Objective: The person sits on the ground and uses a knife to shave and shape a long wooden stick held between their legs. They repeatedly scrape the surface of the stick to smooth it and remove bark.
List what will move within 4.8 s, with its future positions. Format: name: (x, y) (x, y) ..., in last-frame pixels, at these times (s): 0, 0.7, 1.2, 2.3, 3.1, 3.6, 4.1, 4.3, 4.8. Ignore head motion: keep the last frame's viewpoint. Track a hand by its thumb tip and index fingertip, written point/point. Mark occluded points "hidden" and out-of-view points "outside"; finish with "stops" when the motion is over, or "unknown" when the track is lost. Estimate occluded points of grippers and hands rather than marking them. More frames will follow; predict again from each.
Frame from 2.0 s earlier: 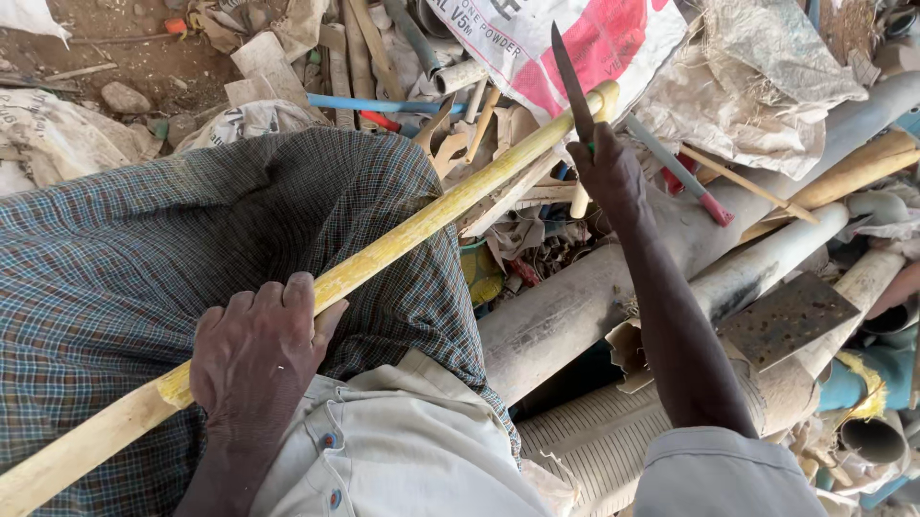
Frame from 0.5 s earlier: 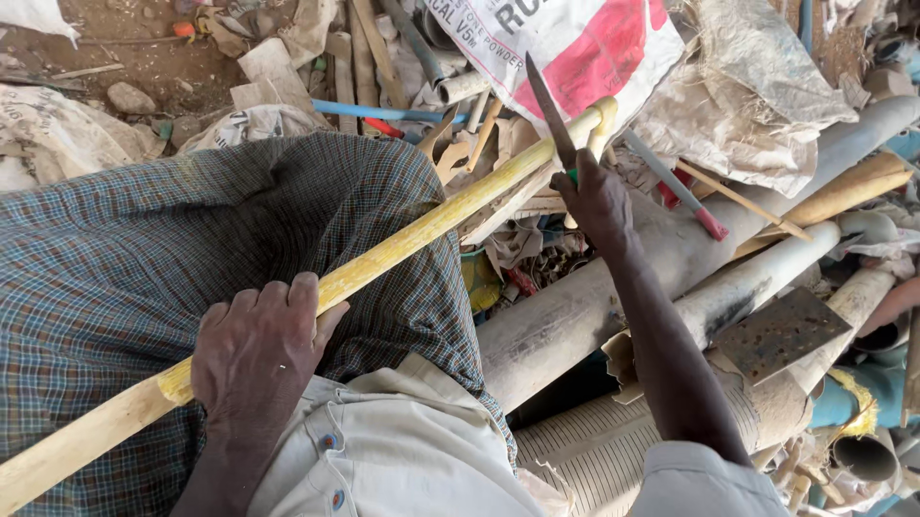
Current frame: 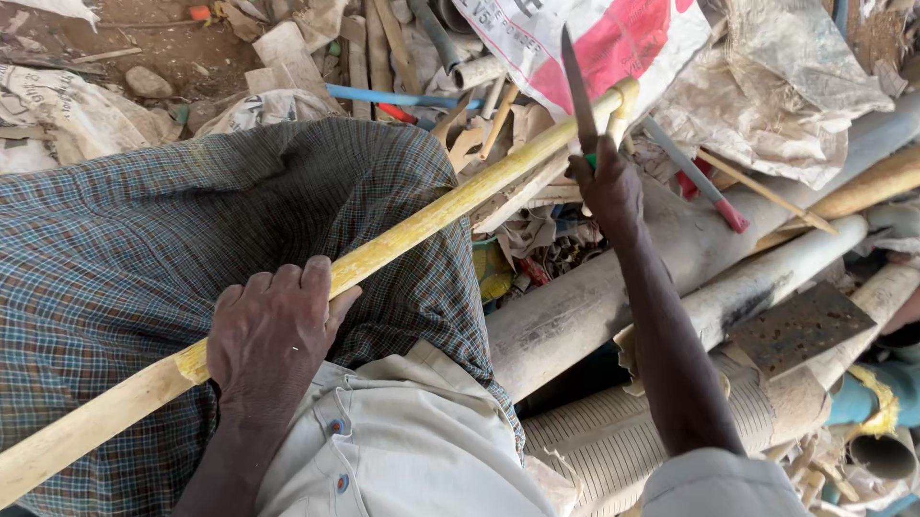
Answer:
long yellow pipe with elbow: (362, 261) (356, 261) (356, 268) (357, 266) (358, 264) (357, 268) (352, 248) (347, 251) (345, 251)
knife with green handle: (586, 126) (551, 156) (538, 168) (577, 140) (495, 192) (500, 199) (500, 199) (574, 157) (518, 182)
left hand: (349, 299)/(305, 276) (344, 303)/(303, 277) (347, 302)/(309, 275) (348, 301)/(309, 279) (346, 299)/(312, 276) (343, 307)/(312, 274) (326, 295)/(298, 256) (331, 293)/(284, 275) (330, 291)/(283, 273)
right hand: (568, 160)/(590, 148) (554, 189)/(575, 179) (539, 193)/(561, 177) (558, 175)/(581, 163) (509, 216)/(522, 208) (518, 222)/(532, 214) (512, 225)/(526, 219) (556, 189)/(571, 191) (520, 208)/(525, 211)

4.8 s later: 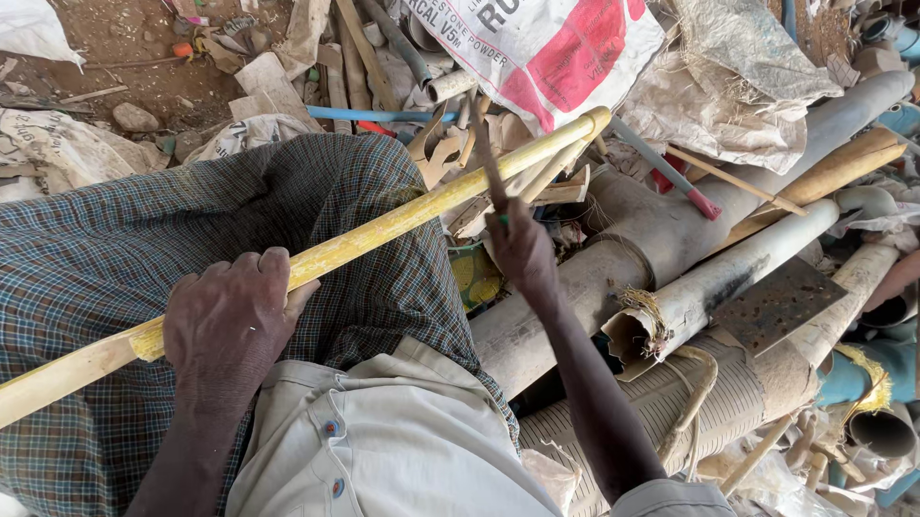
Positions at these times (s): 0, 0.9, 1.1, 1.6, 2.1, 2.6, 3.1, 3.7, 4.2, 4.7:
knife with green handle: (496, 187) (461, 210) (540, 166) (494, 171) (521, 169) (520, 175) (491, 187) (527, 169) (499, 177) (472, 194)
right hand: (499, 211)/(505, 214) (465, 235)/(476, 240) (516, 188)/(520, 194) (484, 199)/(491, 202) (504, 199)/(508, 208) (508, 204)/(513, 208) (490, 211)/(494, 217) (509, 196)/(513, 200) (498, 201)/(502, 200) (481, 218)/(490, 220)

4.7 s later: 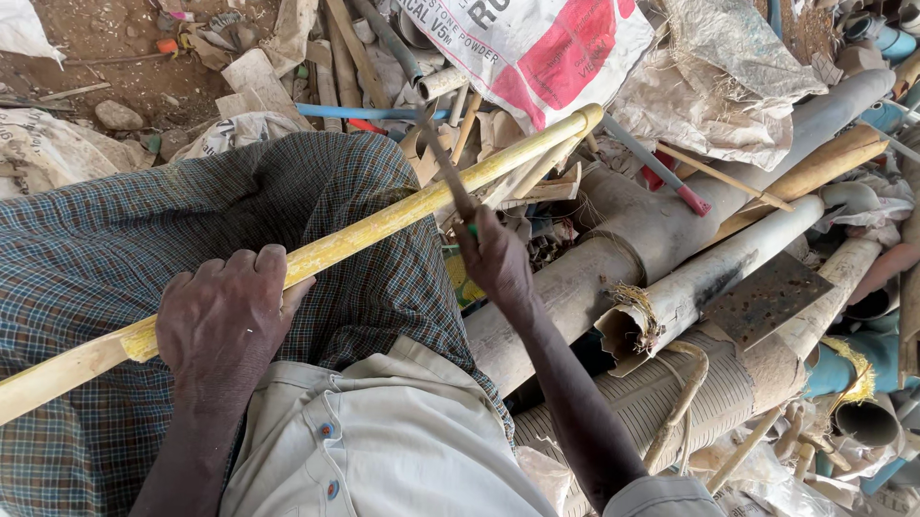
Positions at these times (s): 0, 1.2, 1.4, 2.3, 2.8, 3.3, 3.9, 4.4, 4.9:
knife with green handle: (461, 198) (503, 181) (501, 182) (500, 185) (450, 212) (469, 190) (493, 166) (491, 175) (465, 189)
right hand: (471, 221)/(480, 223) (492, 207)/(497, 215) (494, 207)/(505, 212) (494, 214)/(499, 218) (459, 233)/(463, 239) (468, 217)/(471, 224) (477, 199)/(482, 209) (471, 202)/(484, 213) (454, 220)/(465, 226)

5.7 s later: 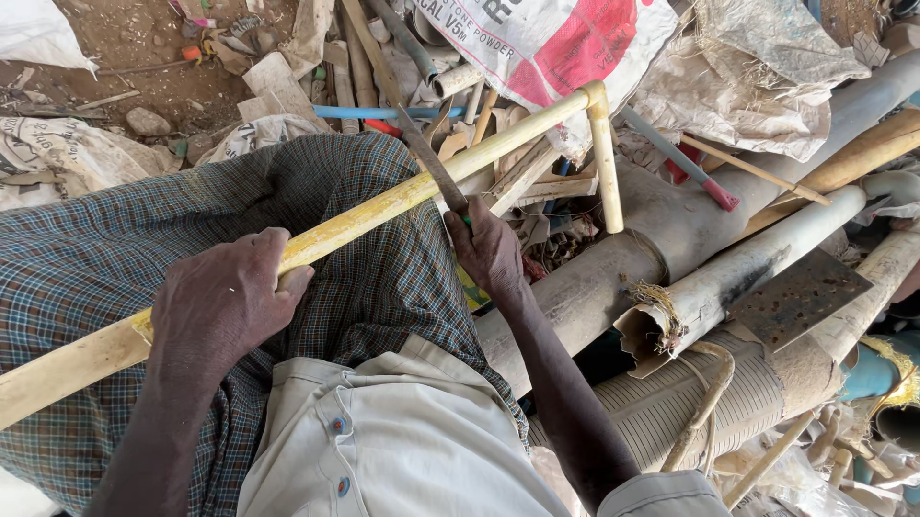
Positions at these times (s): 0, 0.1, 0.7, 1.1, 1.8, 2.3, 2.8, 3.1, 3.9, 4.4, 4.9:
long yellow pipe with elbow: (322, 240) (318, 242) (313, 240) (301, 224) (301, 225) (298, 230) (313, 238) (307, 238) stops
knife with green handle: (450, 192) (474, 175) (520, 185) (525, 185) (509, 212) (514, 227) (541, 161) (512, 144) (491, 148) (494, 150) (482, 155)
left hand: (304, 281)/(271, 263) (301, 281)/(274, 256) (291, 285)/(255, 258) (271, 274)/(236, 231) (271, 265)/(251, 221) (266, 283)/(238, 245) (270, 290)/(246, 253) (278, 279)/(235, 270) (270, 258)/(240, 264) (282, 270)/(244, 282) (282, 268)/(242, 285)
right hand: (455, 212)/(465, 217) (465, 202)/(473, 209) (512, 211)/(512, 210) (517, 214)/(516, 217) (498, 233)/(495, 232) (506, 248)/(504, 240) (536, 186)/(535, 172) (503, 169)/(501, 175) (489, 173)/(495, 182) (496, 182)/(505, 188) (486, 186)/(492, 191)

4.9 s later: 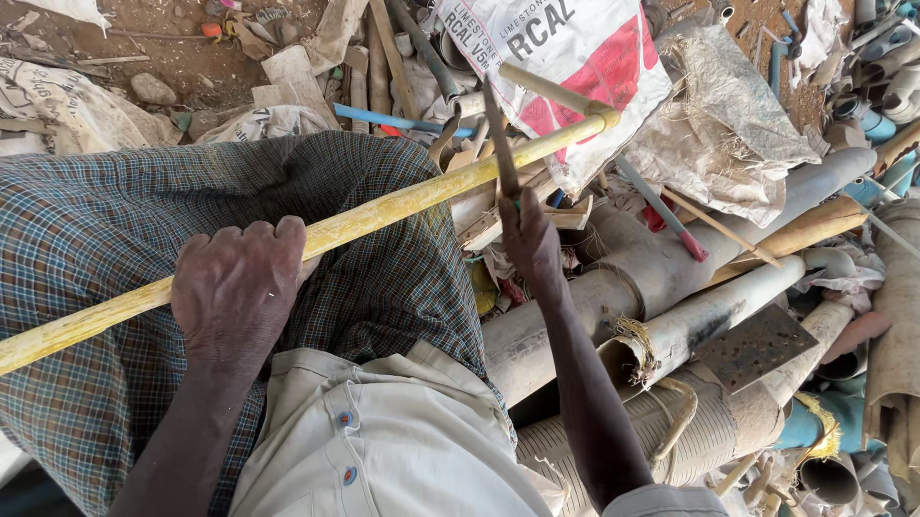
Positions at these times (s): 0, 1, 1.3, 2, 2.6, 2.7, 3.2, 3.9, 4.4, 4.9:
knife with green handle: (507, 171) (468, 194) (552, 171) (484, 198) (476, 199) (451, 213) (481, 201) (444, 220) (470, 205) (529, 186)
left hand: (310, 252)/(271, 263) (313, 255)/(275, 258) (306, 244)/(274, 262) (301, 250)/(274, 270) (303, 243)/(274, 268) (304, 242)/(273, 264) (301, 243)/(274, 267) (305, 245)/(275, 255) (331, 263)/(289, 242) (330, 261)/(287, 247)
right hand: (508, 201)/(511, 207) (486, 216)/(492, 219) (540, 191)/(542, 203) (486, 228)/(489, 236) (481, 232)/(485, 235) (466, 239)/(474, 238) (486, 229)/(490, 237) (461, 241)/(464, 238) (477, 238)/(486, 240) (520, 215)/(524, 226)

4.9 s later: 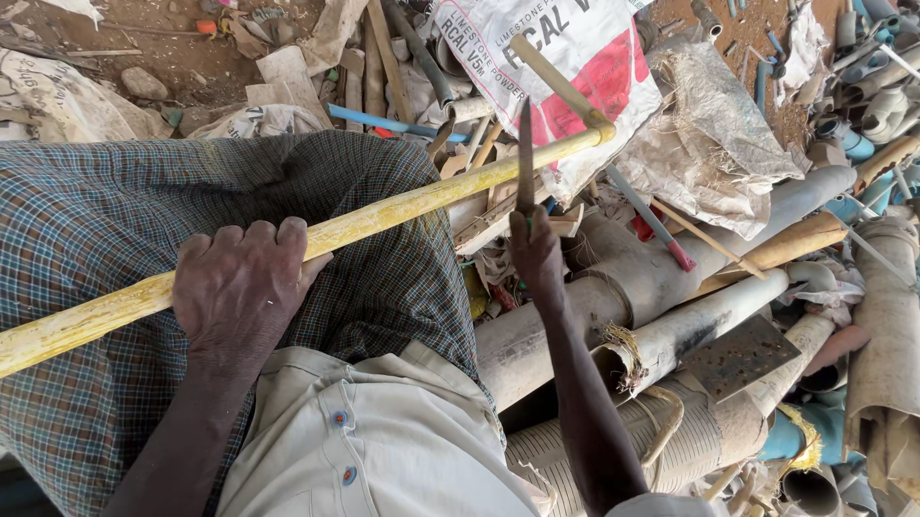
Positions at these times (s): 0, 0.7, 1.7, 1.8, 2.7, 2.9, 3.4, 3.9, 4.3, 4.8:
long yellow pipe with elbow: (339, 231) (346, 228) (346, 233) (344, 231) (351, 223) (344, 236) (352, 220) (351, 226) (360, 231) (347, 227)
knife with green handle: (526, 187) (463, 210) (550, 192) (510, 198) (511, 181) (562, 184) (561, 166) (481, 186) (486, 203) (530, 172)
right hand: (516, 215)/(520, 226) (471, 239)/(477, 241) (532, 206)/(531, 218) (504, 223)/(504, 235) (512, 207)/(509, 216) (548, 196)/(549, 206) (538, 191)/(538, 201) (491, 211)/(490, 217) (483, 229)/(494, 235) (523, 204)/(525, 213)

